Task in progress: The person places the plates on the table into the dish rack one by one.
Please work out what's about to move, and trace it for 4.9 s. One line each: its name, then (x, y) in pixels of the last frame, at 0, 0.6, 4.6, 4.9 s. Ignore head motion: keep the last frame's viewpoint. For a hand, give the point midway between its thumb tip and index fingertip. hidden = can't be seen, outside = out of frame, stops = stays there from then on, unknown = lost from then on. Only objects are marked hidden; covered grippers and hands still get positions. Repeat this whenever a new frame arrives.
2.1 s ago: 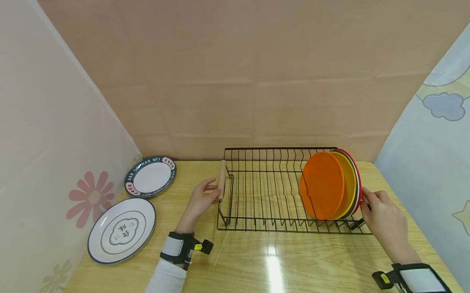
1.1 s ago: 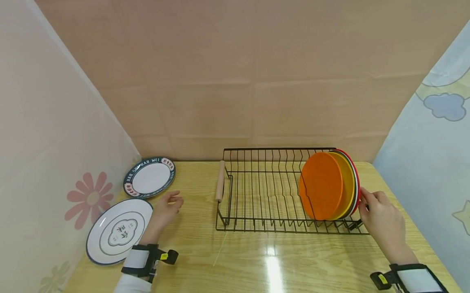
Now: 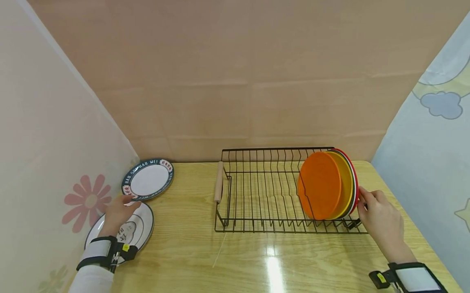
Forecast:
white plate with thin blue rim and center emblem: (121, 234) (121, 234) (140, 234) (141, 232)
left hand: (134, 202) (118, 209) (115, 230) (117, 229)

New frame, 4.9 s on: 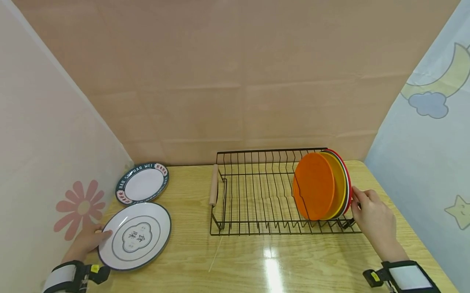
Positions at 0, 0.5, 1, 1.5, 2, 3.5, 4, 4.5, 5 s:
white plate with thin blue rim and center emblem: (135, 237) (139, 233) (142, 233) (146, 230) (150, 221) (161, 210) (167, 208) (176, 206) (190, 204)
left hand: (110, 235) (112, 232) (114, 234) (115, 233) (119, 223) (128, 207) (136, 203) (146, 200) (160, 197)
right hand: (361, 196) (360, 197) (361, 197) (361, 198) (362, 198) (364, 193) (349, 189) (339, 188) (328, 186)

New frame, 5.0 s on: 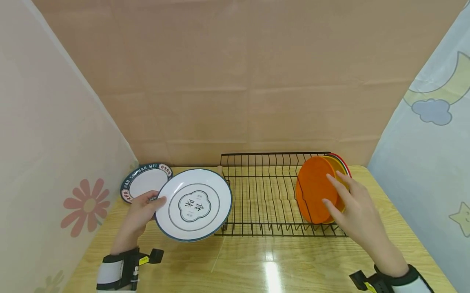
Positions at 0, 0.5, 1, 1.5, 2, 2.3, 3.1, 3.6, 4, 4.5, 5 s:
white plate with thin blue rim and center emblem: (194, 205) (208, 204) (223, 203) (233, 206) (240, 207) (243, 206) (253, 203) stops
left hand: (165, 198) (181, 196) (196, 195) (207, 197) (214, 198) (217, 198) (226, 196) stops
right hand: (330, 189) (319, 191) (308, 193) (301, 192) (291, 190) (286, 189) (284, 192) stops

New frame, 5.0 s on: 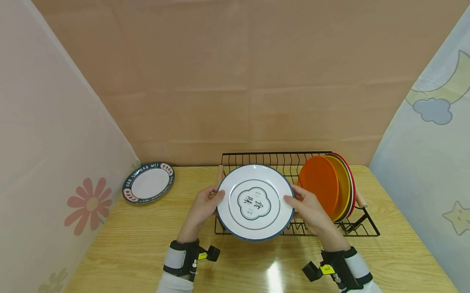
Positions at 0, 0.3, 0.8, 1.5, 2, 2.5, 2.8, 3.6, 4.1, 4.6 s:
white plate with thin blue rim and center emblem: (255, 203) (256, 202) (258, 201) (263, 201) (270, 197) (276, 189) (279, 185) (289, 175) (295, 173) (301, 175)
left hand: (228, 194) (227, 192) (221, 187) (215, 185) (220, 187) stops
right hand: (287, 193) (288, 192) (292, 191) (297, 189) (304, 184) (311, 175) (313, 170) (318, 158) (319, 154) (323, 155)

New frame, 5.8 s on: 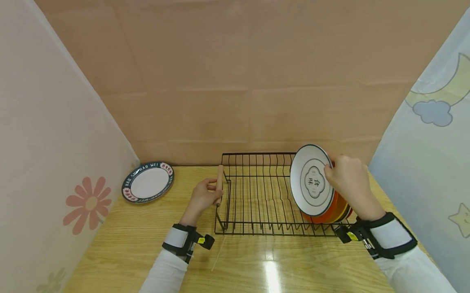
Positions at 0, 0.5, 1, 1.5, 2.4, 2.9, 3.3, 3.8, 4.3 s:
right hand: (334, 160) (335, 161) (336, 161) (335, 163) (330, 169) (331, 170) (332, 171) (331, 168) (330, 167)

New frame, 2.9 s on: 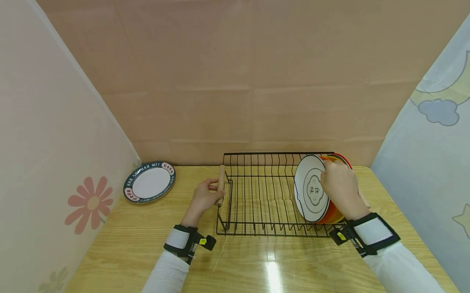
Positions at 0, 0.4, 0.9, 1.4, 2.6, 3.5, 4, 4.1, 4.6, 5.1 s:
right hand: (332, 169) (334, 171) (333, 168) (332, 166) (353, 172) (375, 192) (373, 199) (371, 201) stops

